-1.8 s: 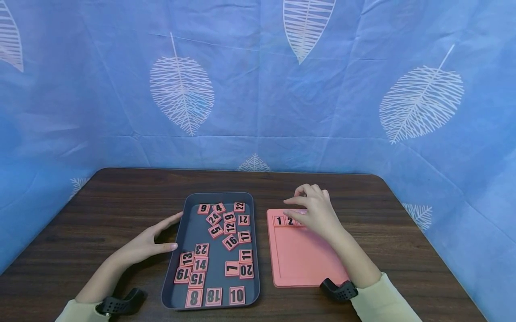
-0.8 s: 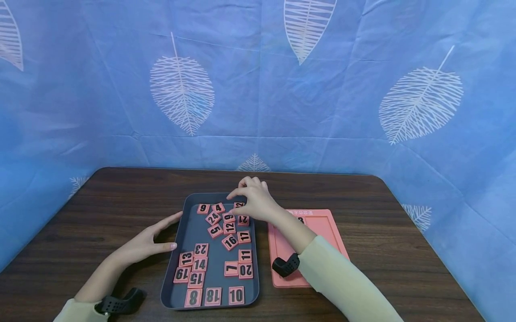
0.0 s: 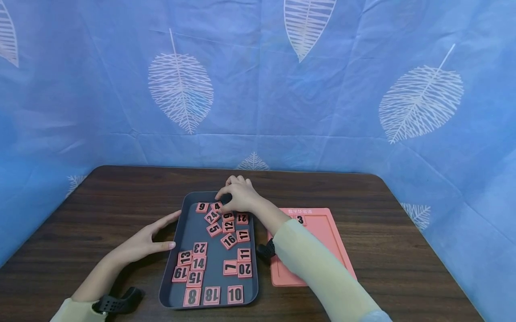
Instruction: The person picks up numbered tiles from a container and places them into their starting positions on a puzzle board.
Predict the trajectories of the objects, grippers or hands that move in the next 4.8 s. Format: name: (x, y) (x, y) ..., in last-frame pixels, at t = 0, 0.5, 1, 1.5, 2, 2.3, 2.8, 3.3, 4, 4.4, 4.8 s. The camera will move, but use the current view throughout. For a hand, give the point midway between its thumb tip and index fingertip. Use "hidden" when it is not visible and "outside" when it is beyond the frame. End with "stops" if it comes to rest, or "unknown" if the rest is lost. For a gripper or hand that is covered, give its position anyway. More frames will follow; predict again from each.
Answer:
pink number 4 tile: (217, 207) (217, 207) (218, 207) (218, 205) (225, 204) (231, 208) (248, 213) (274, 216) (304, 217) (312, 216) (313, 218)
right hand: (223, 206) (220, 207) (221, 208) (222, 207) (230, 206) (236, 209) (253, 216) (279, 218) (309, 220) (317, 218) (318, 220)

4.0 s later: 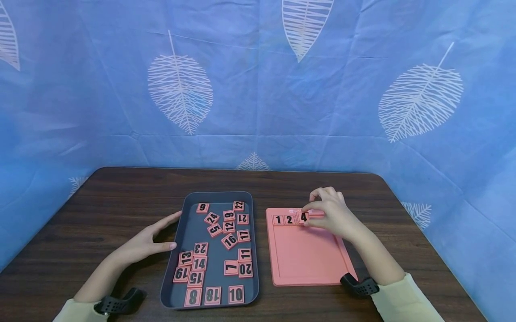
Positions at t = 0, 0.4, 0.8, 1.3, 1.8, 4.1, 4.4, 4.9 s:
right hand: (308, 220) (317, 218) (318, 219) (317, 220) (315, 218) (225, 230) (222, 231) (221, 234)

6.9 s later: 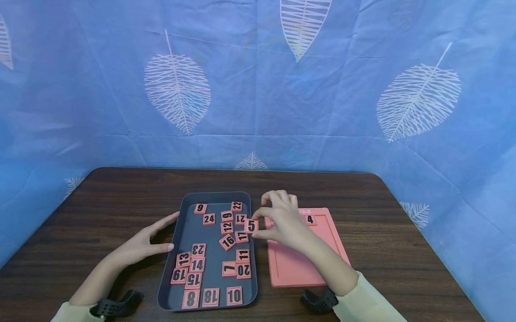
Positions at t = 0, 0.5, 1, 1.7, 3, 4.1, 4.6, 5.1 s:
pink number 5 tile: (252, 226) (279, 223) (301, 218) (319, 215) (321, 219) stops
right hand: (259, 229) (287, 226) (309, 221) (325, 216) (326, 216) (260, 214) (237, 214) (233, 218)

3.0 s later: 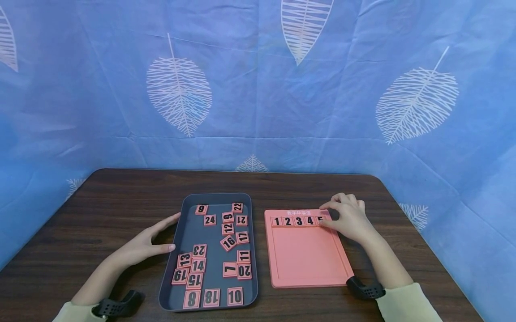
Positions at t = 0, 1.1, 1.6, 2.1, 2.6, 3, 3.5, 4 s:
right hand: (326, 217) (260, 215) (238, 215) (234, 219) (233, 221) (234, 222) (233, 220) (238, 216)

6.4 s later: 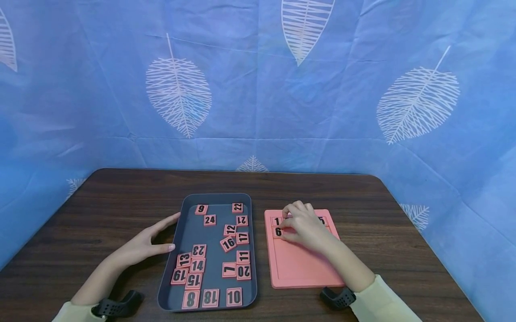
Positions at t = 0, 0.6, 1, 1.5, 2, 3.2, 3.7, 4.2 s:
pink number 7 tile: (229, 270) (229, 270) (229, 270) (229, 270) (228, 270) (257, 238) (281, 231) (291, 232)
right hand: (285, 234) (272, 236) (251, 252) (237, 267) (238, 273) (265, 244) (290, 236) (299, 237)

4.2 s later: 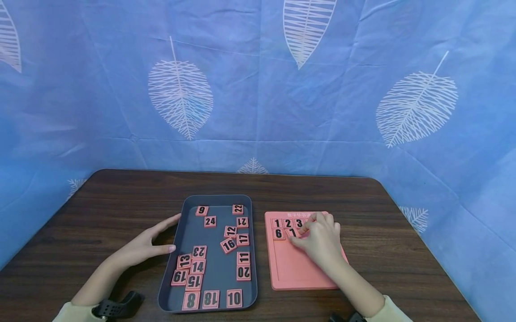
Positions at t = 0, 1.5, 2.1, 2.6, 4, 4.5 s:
right hand: (300, 238) (275, 234) (223, 264) (201, 289) (198, 296) (201, 292)

